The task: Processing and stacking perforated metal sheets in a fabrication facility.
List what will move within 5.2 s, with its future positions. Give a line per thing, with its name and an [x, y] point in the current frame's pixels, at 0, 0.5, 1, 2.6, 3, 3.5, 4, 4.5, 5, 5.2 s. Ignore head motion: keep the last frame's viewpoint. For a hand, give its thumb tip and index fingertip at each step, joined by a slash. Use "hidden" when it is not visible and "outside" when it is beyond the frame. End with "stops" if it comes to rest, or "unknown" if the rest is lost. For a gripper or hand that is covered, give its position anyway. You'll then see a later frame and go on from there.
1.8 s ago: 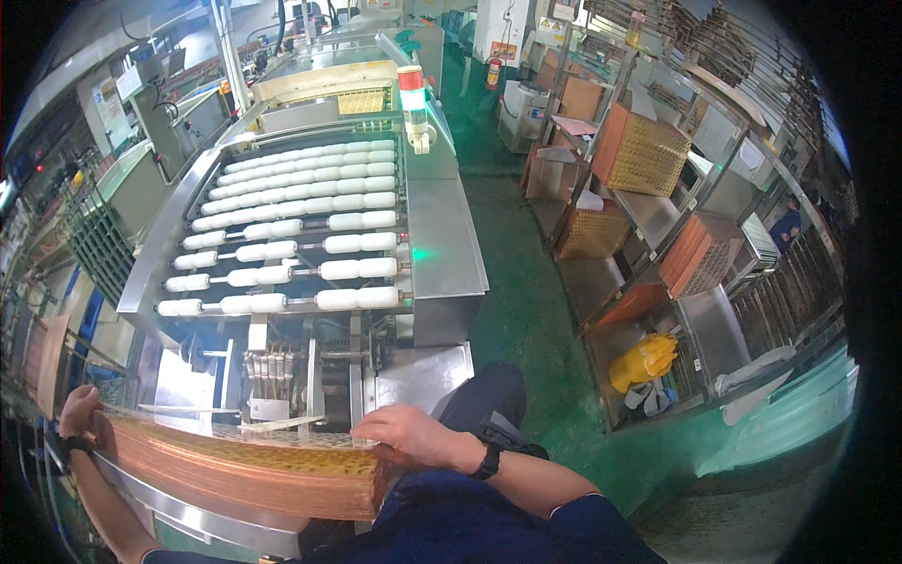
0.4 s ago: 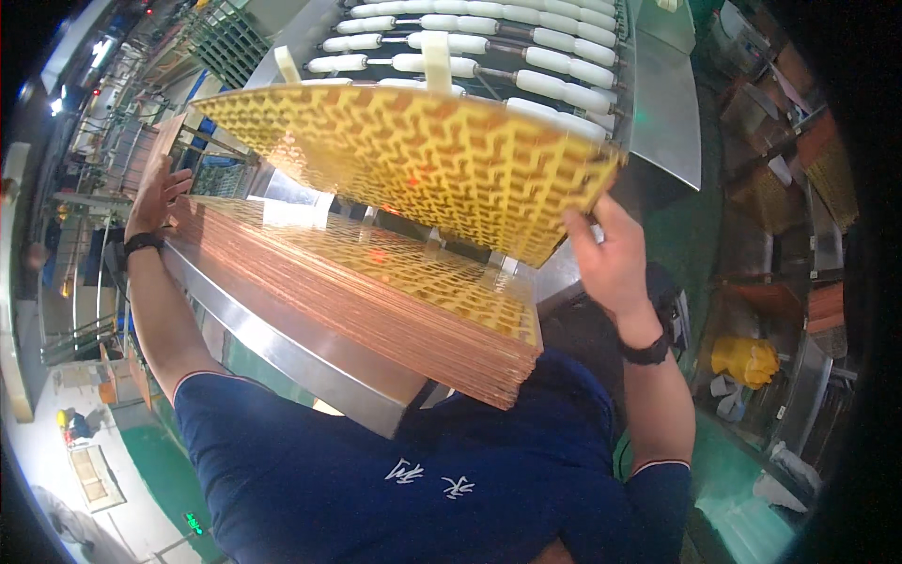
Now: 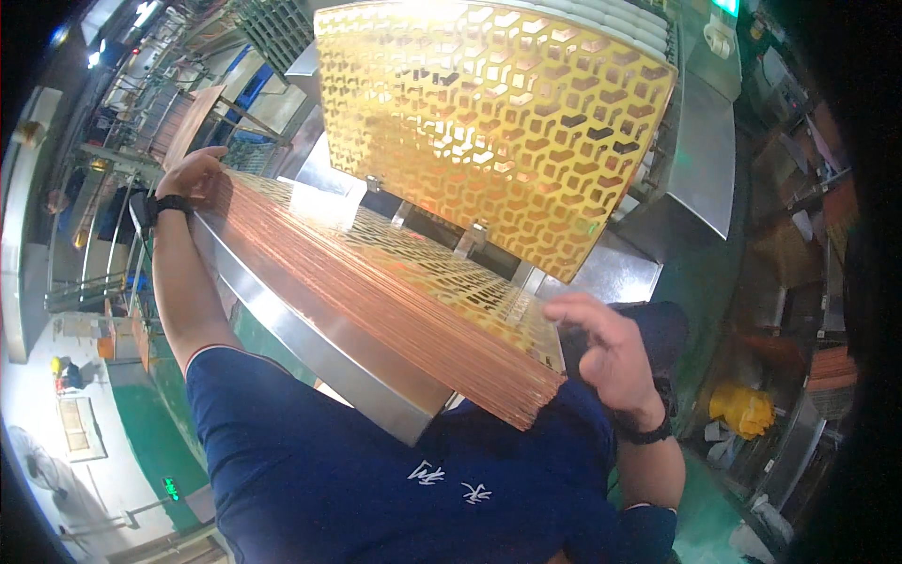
gold patterned metal sheet: [409, 257] [398, 260] [389, 256] [341, 326] [343, 310] [351, 304] [352, 293] [349, 283] [376, 273] [357, 284]
left hand: [218, 169]/[224, 150] [227, 162]/[227, 146] [229, 152]/[233, 156] [207, 218]/[207, 229] [208, 207]/[209, 218] [211, 202]/[213, 214] [210, 195]/[211, 206] [212, 190]/[214, 201] [236, 176]/[232, 184] [212, 193]/[213, 201]
right hand: [565, 361]/[554, 314] [566, 359]/[549, 332] [561, 347]/[560, 320] [453, 422]/[453, 403] [460, 411]/[462, 393] [473, 398]/[472, 376] [472, 385]/[468, 366] [476, 374]/[472, 357] [498, 377]/[490, 361] [494, 373]/[488, 361]

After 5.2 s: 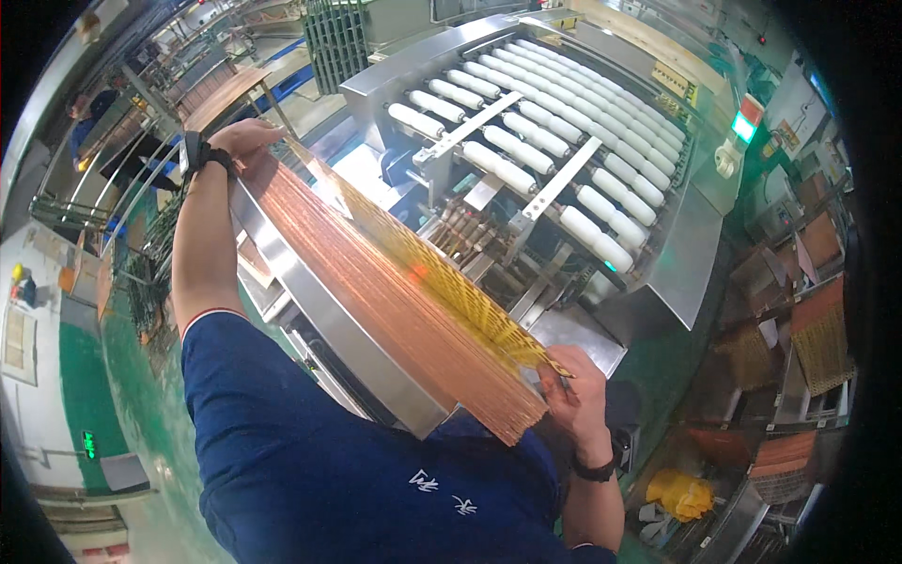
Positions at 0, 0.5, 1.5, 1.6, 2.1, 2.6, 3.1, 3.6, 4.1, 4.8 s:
gold patterned metal sheet: [420, 261] [422, 264] [409, 249] [409, 250] [410, 248] [413, 248] [412, 246] [414, 244] [475, 248] [558, 175]
left hand: [284, 129]/[275, 140] [289, 125]/[278, 137] [284, 126]/[276, 135] [285, 127]/[277, 135] [282, 126]/[277, 130] [286, 125]/[280, 130] [291, 120]/[287, 126] [287, 130]/[300, 123] [287, 104]/[282, 110] [286, 132]/[289, 121]
right hand: [542, 369]/[544, 353] [546, 371]/[547, 351] [528, 365]/[529, 345] [529, 366]/[529, 345] [527, 368]/[531, 346] [524, 366]/[530, 343] [535, 359]/[537, 335] [540, 358]/[531, 326] [553, 364]/[550, 336] [553, 394]/[540, 363]

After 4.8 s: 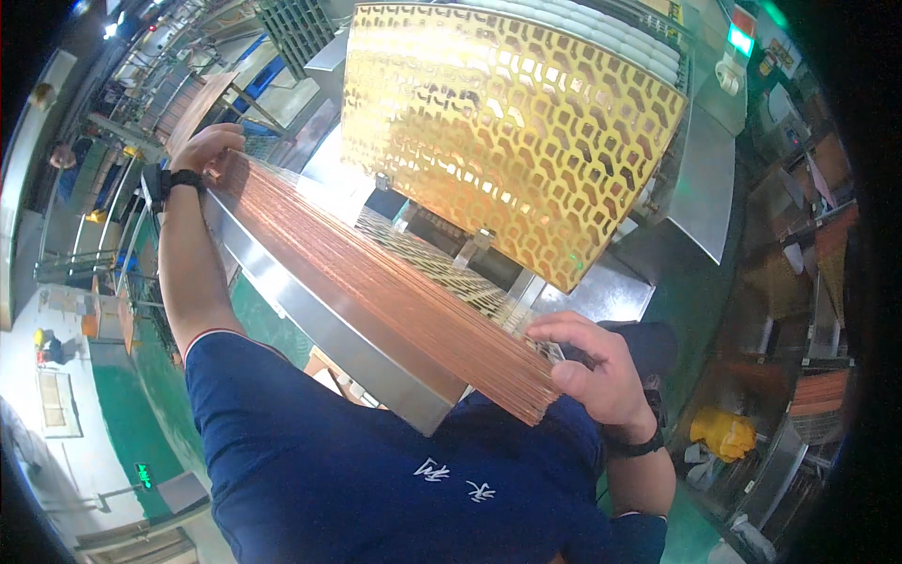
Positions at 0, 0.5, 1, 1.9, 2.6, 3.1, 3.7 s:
gold patterned metal sheet: [409, 254] [407, 250] [407, 249] [394, 239] [386, 226] stops
right hand: [553, 372]/[540, 334] [561, 361]/[546, 333] [572, 371]/[554, 334] [552, 350]/[554, 314] [521, 312]/[520, 295] stops

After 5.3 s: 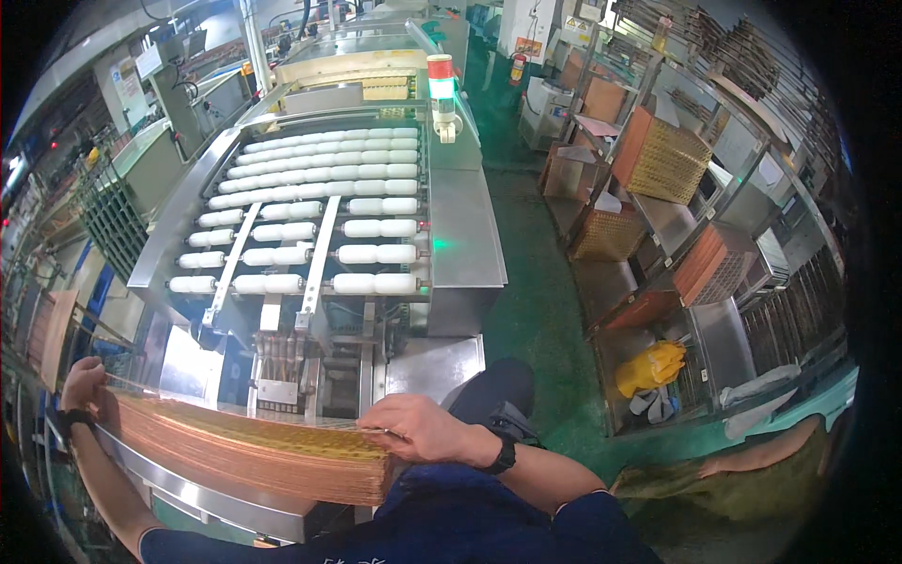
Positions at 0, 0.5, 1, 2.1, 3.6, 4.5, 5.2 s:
gold patterned metal sheet: [237, 413] [237, 411] [239, 413] [239, 413] [258, 408] [266, 305] [266, 305]
right hand: [373, 441]/[363, 424] [376, 440]/[364, 421] [375, 440]/[363, 421] [376, 443]/[364, 418] [402, 427]/[369, 410] [389, 471]/[370, 441] [395, 455]/[374, 437]

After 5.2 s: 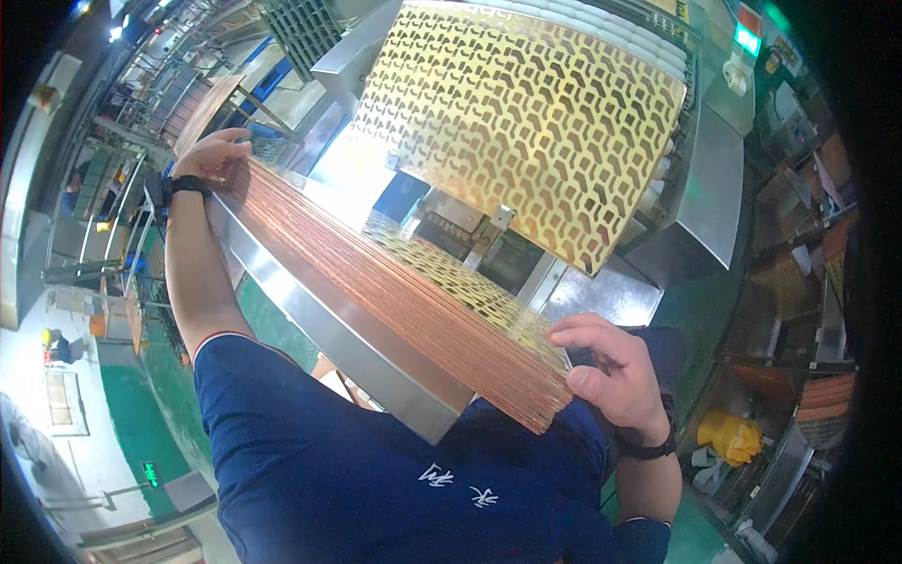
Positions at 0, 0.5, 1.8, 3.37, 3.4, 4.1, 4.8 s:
gold patterned metal sheet: [423, 262] [400, 262] [311, 370] [296, 403] stops
left hand: [248, 143]/[248, 135] [241, 152]/[240, 165] [197, 213]/[201, 222] [188, 245]/[192, 252] [188, 244]/[192, 251] [186, 247]/[189, 255] [185, 247]/[188, 257]
right hand: [572, 379]/[559, 343] [536, 375]/[546, 335] [422, 472]/[426, 452] [410, 479]/[408, 466] stops

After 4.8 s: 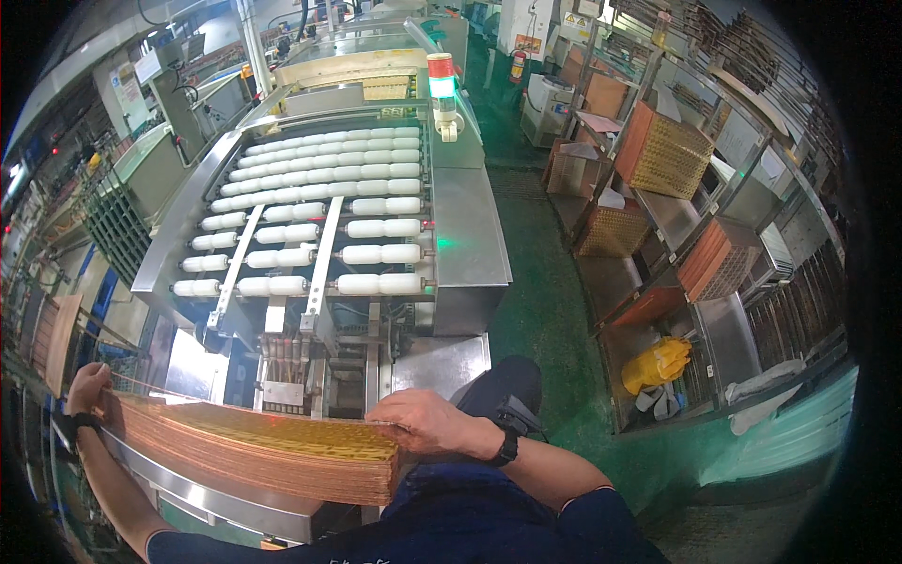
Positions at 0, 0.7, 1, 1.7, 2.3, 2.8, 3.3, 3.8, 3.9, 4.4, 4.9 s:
gold patterned metal sheet: [242, 409] [244, 414] [244, 411] [238, 413] [243, 410] [243, 413] [264, 408] [265, 413] [261, 367] [280, 282] [280, 282]
left hand: [102, 363]/[106, 378] [105, 365]/[107, 377] [109, 361]/[110, 374] [105, 361]/[106, 373] [105, 357]/[109, 365] [96, 354]/[101, 361] [107, 339]/[111, 347] [96, 342]/[97, 348] [89, 334]/[93, 341] [46, 396]/[41, 389] [246, 508]/[250, 515]
right hand: [382, 432]/[371, 420] [383, 436]/[367, 421] [384, 434]/[370, 419] [384, 439]/[371, 422] [389, 436]/[371, 414] [401, 421]/[368, 405] [407, 408]/[376, 393] [401, 410]/[375, 395] [399, 396]/[377, 380] [465, 345]/[461, 332] [555, 326]/[547, 326]

